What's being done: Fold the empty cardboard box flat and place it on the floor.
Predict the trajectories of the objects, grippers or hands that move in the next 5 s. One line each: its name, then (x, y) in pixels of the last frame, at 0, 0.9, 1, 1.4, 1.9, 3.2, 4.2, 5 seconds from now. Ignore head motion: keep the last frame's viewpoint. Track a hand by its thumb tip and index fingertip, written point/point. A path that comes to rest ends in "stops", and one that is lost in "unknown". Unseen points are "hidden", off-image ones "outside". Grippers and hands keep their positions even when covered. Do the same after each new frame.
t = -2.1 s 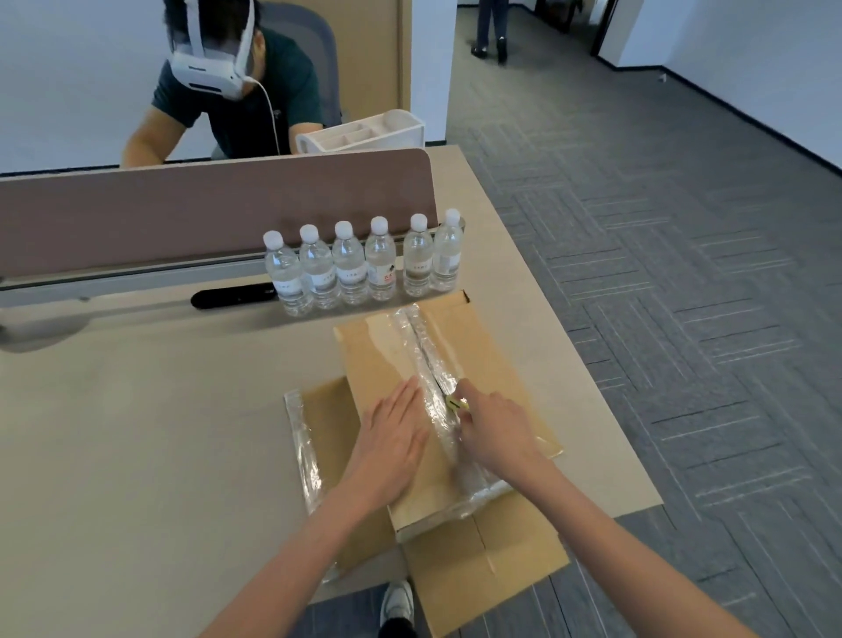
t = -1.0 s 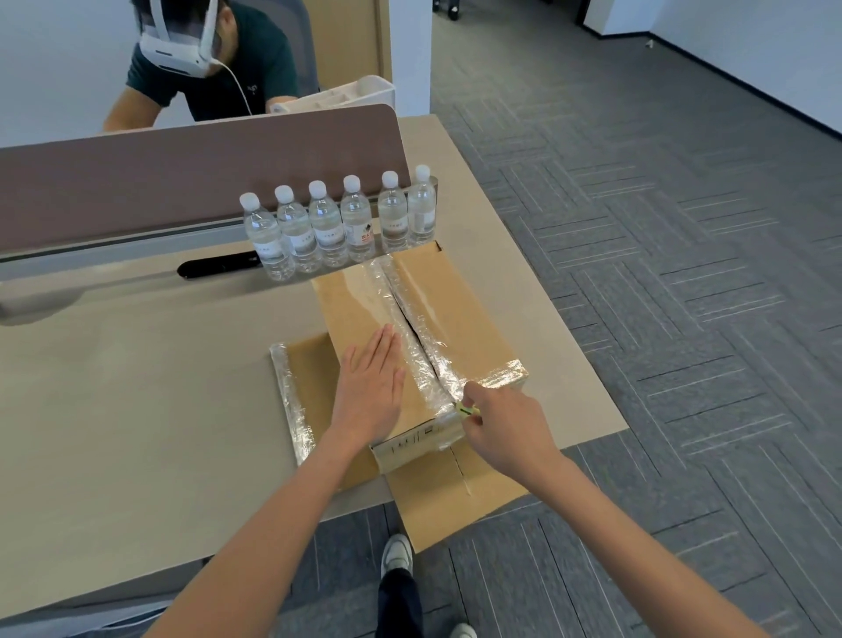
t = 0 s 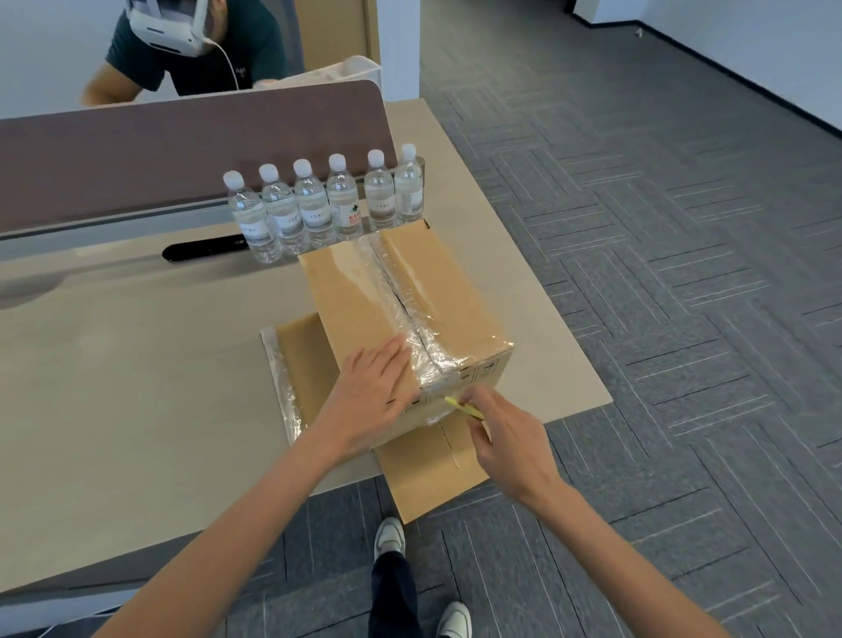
yellow-green utility knife: (464, 408) (449, 401) (451, 401) (446, 399) (446, 392) (484, 372) (464, 383) (447, 393)
left hand: (418, 386)/(406, 345) (404, 388)/(388, 349) (403, 391)/(396, 351) (403, 383)/(406, 344) (403, 388)/(405, 353) (397, 366)/(394, 348) (400, 363)/(391, 322) (393, 360)/(397, 324)
right hand: (472, 421)/(462, 408) (451, 399)/(457, 401) (451, 401)/(457, 402) (446, 400)/(452, 402) (445, 395)/(453, 395) (488, 370)/(484, 383) (473, 380)/(464, 392) (459, 390)/(450, 402)

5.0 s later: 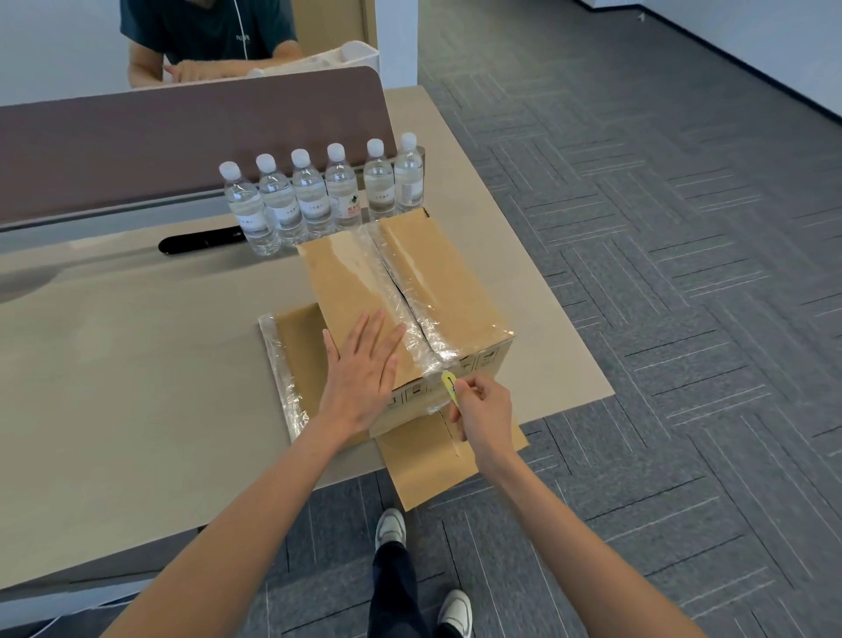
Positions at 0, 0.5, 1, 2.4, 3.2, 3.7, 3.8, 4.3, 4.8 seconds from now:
brown cardboard box: (401, 324) (406, 332) (411, 336) (405, 304) (400, 285) stops
yellow-green utility knife: (450, 387) (448, 393) (462, 375) (387, 210) (380, 215) (386, 216) (387, 217) (391, 214) (401, 214)
left hand: (394, 354)/(399, 318) (394, 356)/(398, 319) (394, 353)/(398, 323) (380, 234)/(366, 229) (378, 228)/(363, 230) (371, 237)/(362, 231) stops
right hand: (462, 384)/(452, 396) (457, 388)/(449, 400) (467, 371)/(463, 386) (398, 209)/(396, 211) (386, 211)/(386, 211) (387, 211)/(389, 211) (388, 212)/(390, 213) (395, 208)/(396, 205) (407, 209)/(408, 206)

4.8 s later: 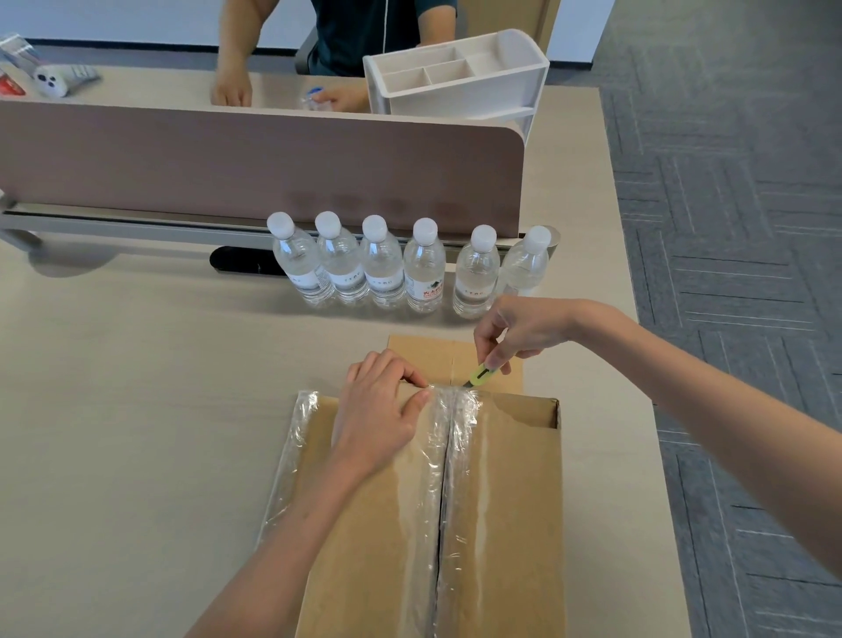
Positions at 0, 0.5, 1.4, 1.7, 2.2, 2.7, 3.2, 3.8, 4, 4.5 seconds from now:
brown cardboard box: (430, 510) (433, 515) (431, 519) (412, 519) (368, 515) (392, 502) (411, 508) stops
yellow-green utility knife: (480, 375) (513, 319) (473, 399) (471, 395) (438, 418) (475, 421) (612, 438) (588, 484) (588, 481) hidden
left hand: (427, 391)/(421, 384) (427, 385)/(422, 381) (441, 357)/(410, 376) (395, 304)/(406, 338) (279, 339)/(284, 330) (372, 365)/(374, 327) (400, 377)/(398, 342) stops
right hand: (493, 366)/(495, 370) (525, 316)/(525, 323) (481, 401)/(478, 385) (484, 391)/(483, 376) (463, 404)/(473, 396) (516, 422)/(513, 410) (595, 430)/(620, 425) (583, 489)/(597, 490) (581, 488)/(597, 488) (508, 348)/(501, 357)

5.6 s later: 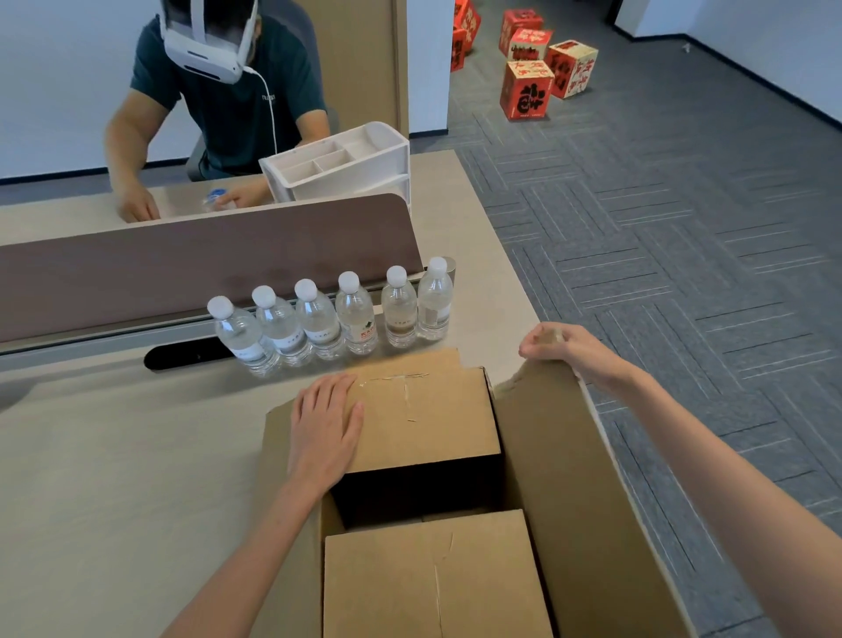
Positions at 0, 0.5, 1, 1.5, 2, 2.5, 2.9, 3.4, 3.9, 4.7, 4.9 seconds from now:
brown cardboard box: (434, 500) (418, 499) (413, 503) (418, 508) (418, 484) (421, 494) (419, 506) (420, 517) (419, 516) (430, 594) (429, 615)
left hand: (358, 401)/(352, 380) (357, 400)/(351, 378) (370, 409)/(350, 371) (341, 468)/(372, 411) (325, 355)/(325, 299) (346, 397)/(346, 355) (344, 395)/(346, 392) (349, 393)/(349, 381) (356, 410)/(362, 393) (357, 588)/(369, 557) outside/(375, 603)
right hand: (519, 351)/(522, 356) (517, 419)/(516, 411) (503, 400)/(491, 400) (461, 449)/(436, 392) (475, 331)/(482, 290) (449, 384)/(455, 348) (456, 383)/(459, 389) (457, 381)/(459, 371) (466, 405)/(458, 403) (488, 579)/(482, 578) outside

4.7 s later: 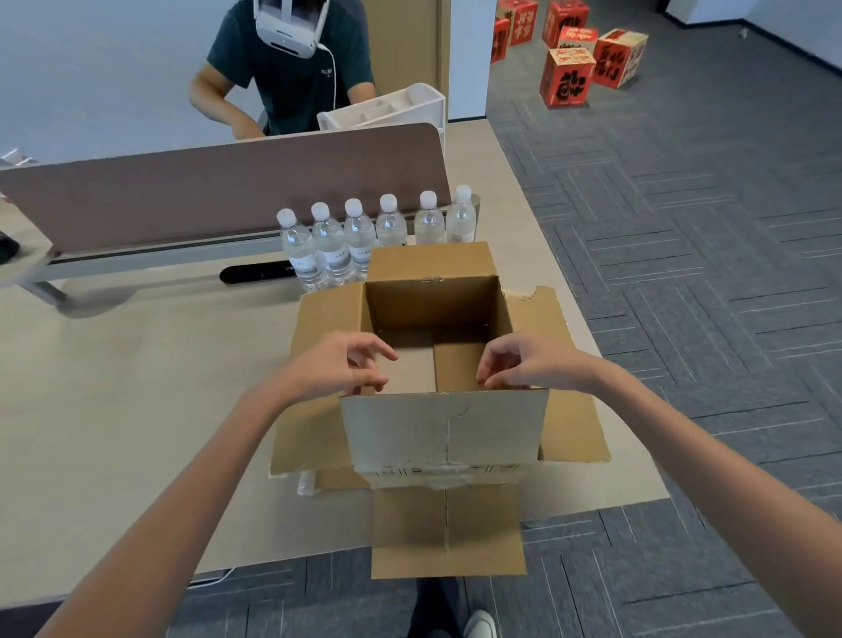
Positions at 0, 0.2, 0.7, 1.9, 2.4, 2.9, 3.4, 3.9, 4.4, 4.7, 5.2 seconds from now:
brown cardboard box: (441, 388) (439, 398) (437, 404) (435, 403) (437, 402) (439, 399) (444, 376) (435, 327) (448, 307) (441, 307) (446, 297)
left hand: (387, 378)/(397, 361) (390, 425)/(400, 396) (414, 484)/(416, 467) (399, 423)/(407, 403) (370, 399)/(354, 349) (364, 406)/(347, 352) (350, 386)/(340, 328) (380, 405)/(378, 344) (407, 342)/(372, 257) (456, 177)/(379, 77) (443, 69)/(446, 45)
right hand: (485, 381)/(481, 382) (491, 437)/(487, 426) (479, 490)/(476, 463) (486, 382)/(484, 377) (514, 360)/(526, 353) (521, 359)/(524, 370) (533, 302)/(534, 307) (569, 253)/(554, 249) (559, 229)/(543, 224) (544, 226)/(521, 226) (527, 204)/(521, 211)

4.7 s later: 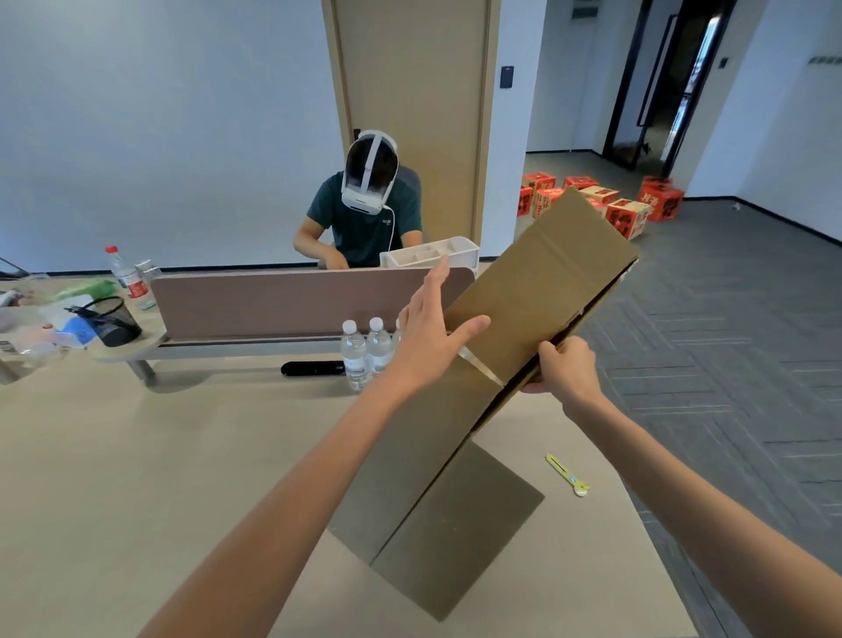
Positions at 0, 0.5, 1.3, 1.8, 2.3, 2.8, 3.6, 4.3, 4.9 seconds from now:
brown cardboard box: (474, 401) (478, 393) (477, 373) (494, 385) (492, 404) (437, 416) (436, 395) (464, 438) (442, 480)
left hand: (489, 314)/(445, 256) (484, 257)/(486, 243) (374, 244)/(369, 233) (397, 264)/(412, 261) (431, 277)/(439, 274) (386, 289)/(384, 281) (332, 281)/(366, 279) (316, 322)/(333, 330) (337, 386)/(340, 415)
right hand: (551, 349)/(534, 348) (537, 334)/(533, 338) (593, 271)/(571, 306) (518, 323)/(521, 287) (469, 330)/(501, 293) (485, 327)/(486, 314) (548, 336)/(525, 335) (569, 349)/(553, 367) (522, 393)/(526, 418)

